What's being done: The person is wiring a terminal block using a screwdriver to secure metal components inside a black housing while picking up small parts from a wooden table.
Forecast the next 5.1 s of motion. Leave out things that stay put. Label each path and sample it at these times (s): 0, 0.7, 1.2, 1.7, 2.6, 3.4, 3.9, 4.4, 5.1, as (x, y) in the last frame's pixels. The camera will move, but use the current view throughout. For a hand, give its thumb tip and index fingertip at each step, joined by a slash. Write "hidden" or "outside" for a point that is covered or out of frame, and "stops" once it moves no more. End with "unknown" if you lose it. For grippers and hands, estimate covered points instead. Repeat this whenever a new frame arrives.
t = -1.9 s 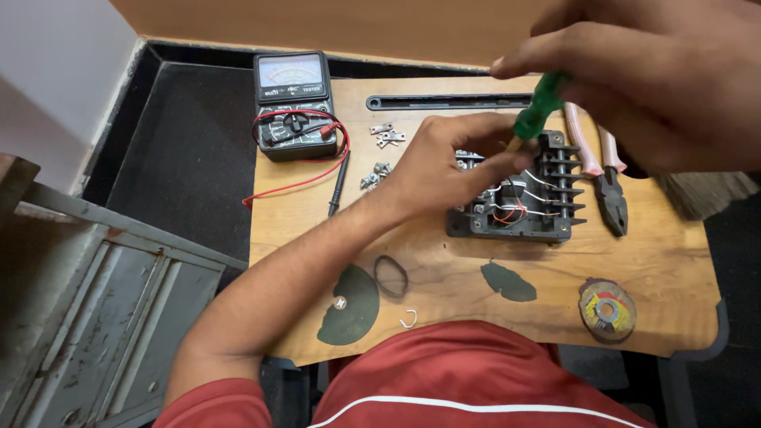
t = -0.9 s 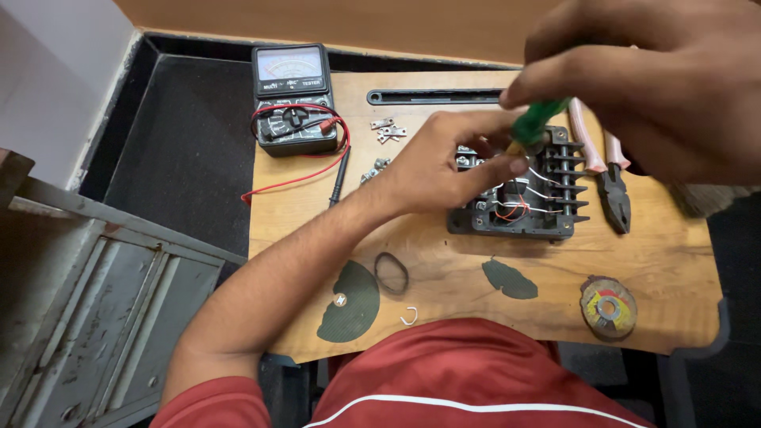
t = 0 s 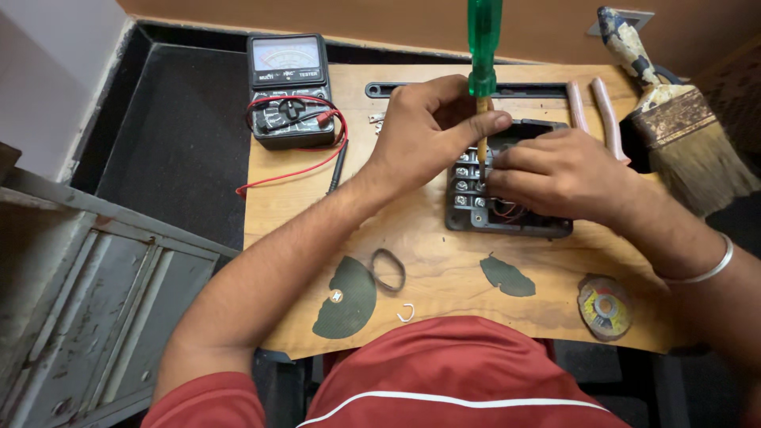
green-handled screwdriver with yellow shaft: (482, 78) (462, 52) (464, 56) (457, 50) (460, 54) (464, 58) (394, 49) (411, 63) (591, 81)
left hand: (503, 120)/(480, 123) (490, 93)/(471, 92) (490, 97)/(470, 97) (485, 88)/(462, 94) (488, 95)/(467, 96) (489, 98)/(466, 101) (389, 9)/(392, 19) (409, 27)/(425, 36) (540, 162)/(529, 152)
right hand: (506, 192)/(494, 180) (512, 198)/(483, 181) (503, 200)/(487, 183) (506, 197)/(490, 180) (522, 198)/(494, 187) (512, 203)/(499, 186) (434, 176)/(430, 156) (478, 81)/(474, 72) (675, 15)/(598, 85)

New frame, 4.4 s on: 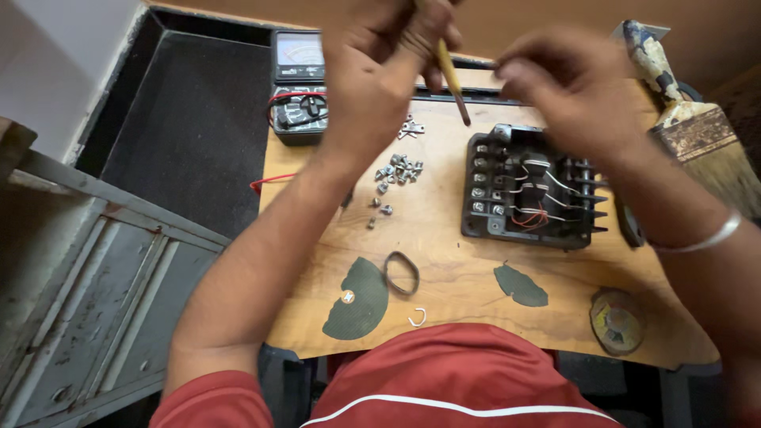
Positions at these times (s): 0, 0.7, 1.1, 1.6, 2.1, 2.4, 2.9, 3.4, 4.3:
green-handled screwdriver with yellow shaft: (445, 59) (631, 86) (627, 100) (630, 119) (593, 125) (574, 128) (585, 138) (578, 143) (566, 146)
left hand: (447, 23)/(460, 32) (568, 167)/(556, 156) (556, 175)/(553, 160) (555, 182)/(558, 165) (547, 189)/(553, 173) (539, 179)/(550, 167) (544, 172)/(569, 159) (550, 180)/(568, 162) (559, 187)/(572, 160)
right hand: (507, 81)/(502, 71) (735, 22)/(639, 91) (713, 54)/(630, 110) (704, 62)/(634, 115) (648, 55)/(644, 116) (592, 82)/(599, 107) (633, 122)/(617, 98) (626, 127)/(602, 96) (603, 140)/(593, 88)

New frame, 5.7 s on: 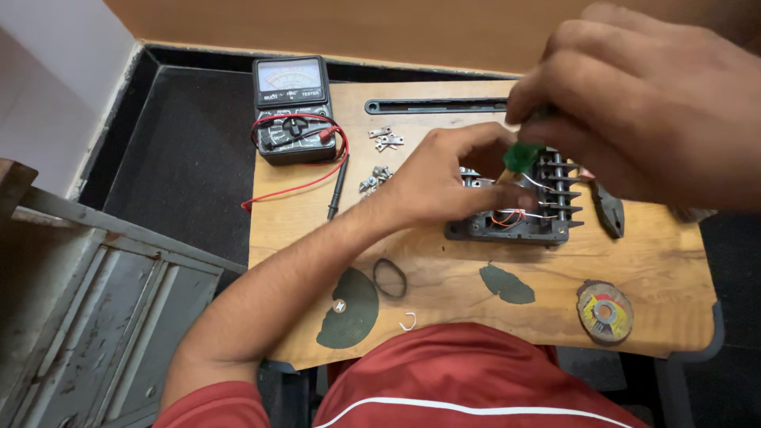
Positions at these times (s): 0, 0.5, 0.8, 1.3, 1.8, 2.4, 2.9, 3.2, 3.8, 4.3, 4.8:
green-handled screwdriver with yellow shaft: (522, 156) (521, 148) (494, 114) (459, 89) (407, 53) (392, 74) (451, 64) (531, 92) (534, 115) (495, 155) (497, 152)
left hand: (518, 196)/(518, 168) (518, 195)/(526, 175) (496, 171)/(497, 163) (474, 130)/(478, 135) (429, 72)/(437, 84) (387, 39)/(397, 57) (466, 106)/(464, 110) (505, 169)/(473, 162) (492, 193)/(484, 177) (479, 193)/(477, 181) (473, 197)/(481, 185)
right hand: (543, 144)/(530, 94) (553, 148)/(516, 101) (526, 189)/(513, 181) (493, 218)/(483, 208) (494, 217)/(480, 206) (397, 171)/(400, 158) (517, 52)/(486, 55) (606, 34)/(536, 78) (580, 55)/(526, 121) (539, 53)/(513, 102) (499, 110)/(521, 134)

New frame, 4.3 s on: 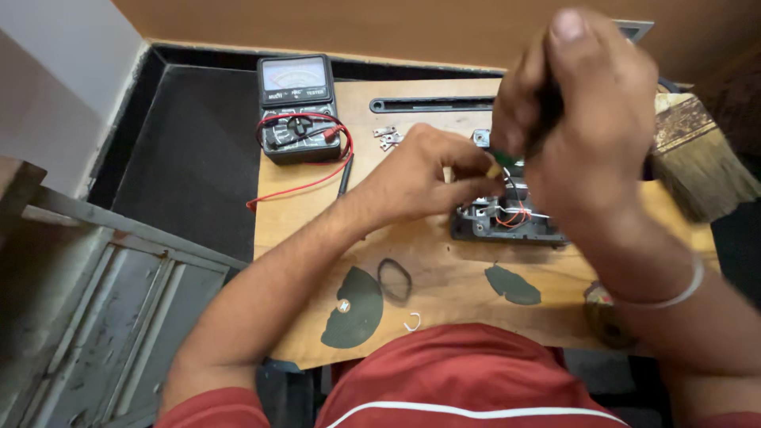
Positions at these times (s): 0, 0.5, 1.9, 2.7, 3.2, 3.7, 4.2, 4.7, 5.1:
green-handled screwdriver with yellow shaft: (511, 155) (515, 151) (511, 148) (515, 142) (509, 144) (514, 151) (514, 144) (516, 146) (521, 132)
left hand: (493, 193)/(491, 181) (487, 197)/(495, 185) (489, 185)/(506, 170) (496, 194)/(516, 176) (500, 192)/(504, 172) (502, 191)/(510, 167) (509, 190)/(503, 173) (503, 187)/(507, 170) (503, 189)/(511, 171)
right hand: (564, 48)/(534, 100) (522, 109)/(542, 134) (550, 138)/(537, 96) (566, 126)/(551, 108) (547, 123)/(529, 94) (540, 136)/(543, 86) (534, 133)/(542, 65) (540, 139)/(537, 78) (547, 182)/(519, 98)

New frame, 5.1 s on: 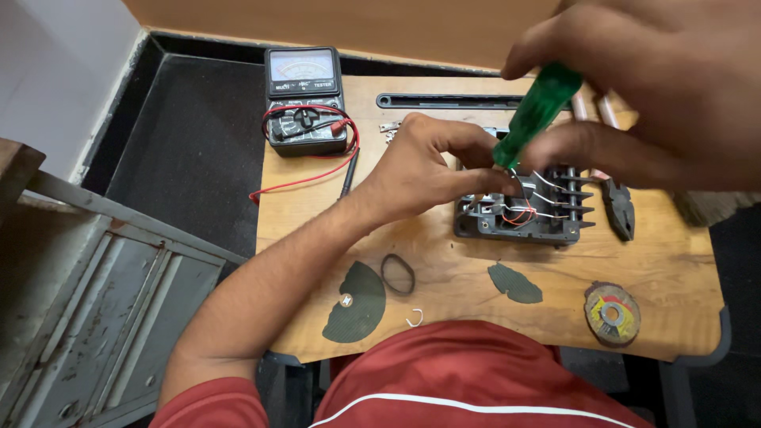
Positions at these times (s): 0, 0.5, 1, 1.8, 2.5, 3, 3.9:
green-handled screwdriver with yellow shaft: (523, 128) (521, 126) (521, 129) (517, 137) (561, 83) (586, 45) (554, 110)
left hand: (504, 186)/(512, 167) (503, 185)/(509, 170) (504, 187)/(510, 169) (456, 210)/(481, 193) (449, 180)/(484, 169) (384, 148)/(388, 143) (381, 162)/(375, 146)
right hand: (549, 178)/(523, 94) (548, 168)/(519, 73) (562, 159)/(530, 80) (541, 118)/(525, 84) (605, 68)/(605, 48) (632, 52)/(625, 60) (593, 70)/(596, 16)

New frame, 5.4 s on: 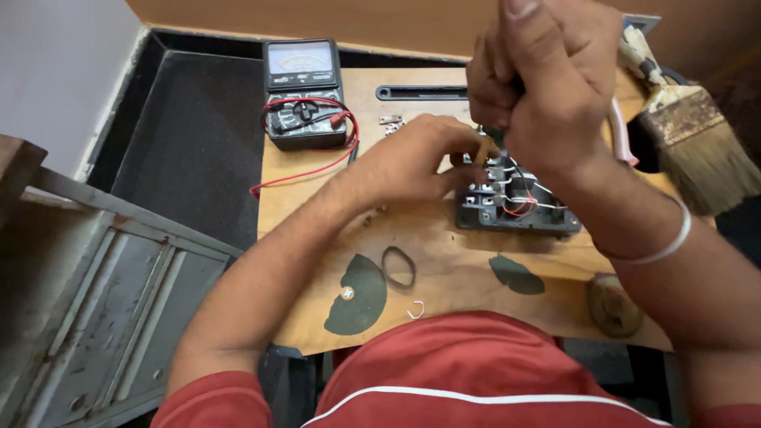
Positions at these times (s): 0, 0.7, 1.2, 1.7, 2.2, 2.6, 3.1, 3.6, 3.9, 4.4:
green-handled screwdriver with yellow shaft: (491, 134) (512, 131) (505, 119) (508, 129) (502, 126) (503, 117) (517, 129) (519, 127) (517, 126) (522, 123)
left hand: (477, 179)/(482, 166) (498, 172)/(501, 160) (499, 166)/(512, 146) (500, 171)/(506, 148) (502, 171)/(512, 147) (502, 170)/(512, 139) (504, 174)/(510, 143) (503, 176)/(507, 149) (508, 178)/(502, 151) (510, 187)/(503, 154)
right hand: (538, 1)/(528, 82) (527, 46)/(564, 94) (527, 98)/(516, 63) (530, 109)/(536, 76) (547, 95)/(511, 88) (522, 92)/(526, 42) (525, 103)/(530, 63) (530, 114)/(527, 70) (527, 121)/(535, 47) (526, 115)/(528, 57)

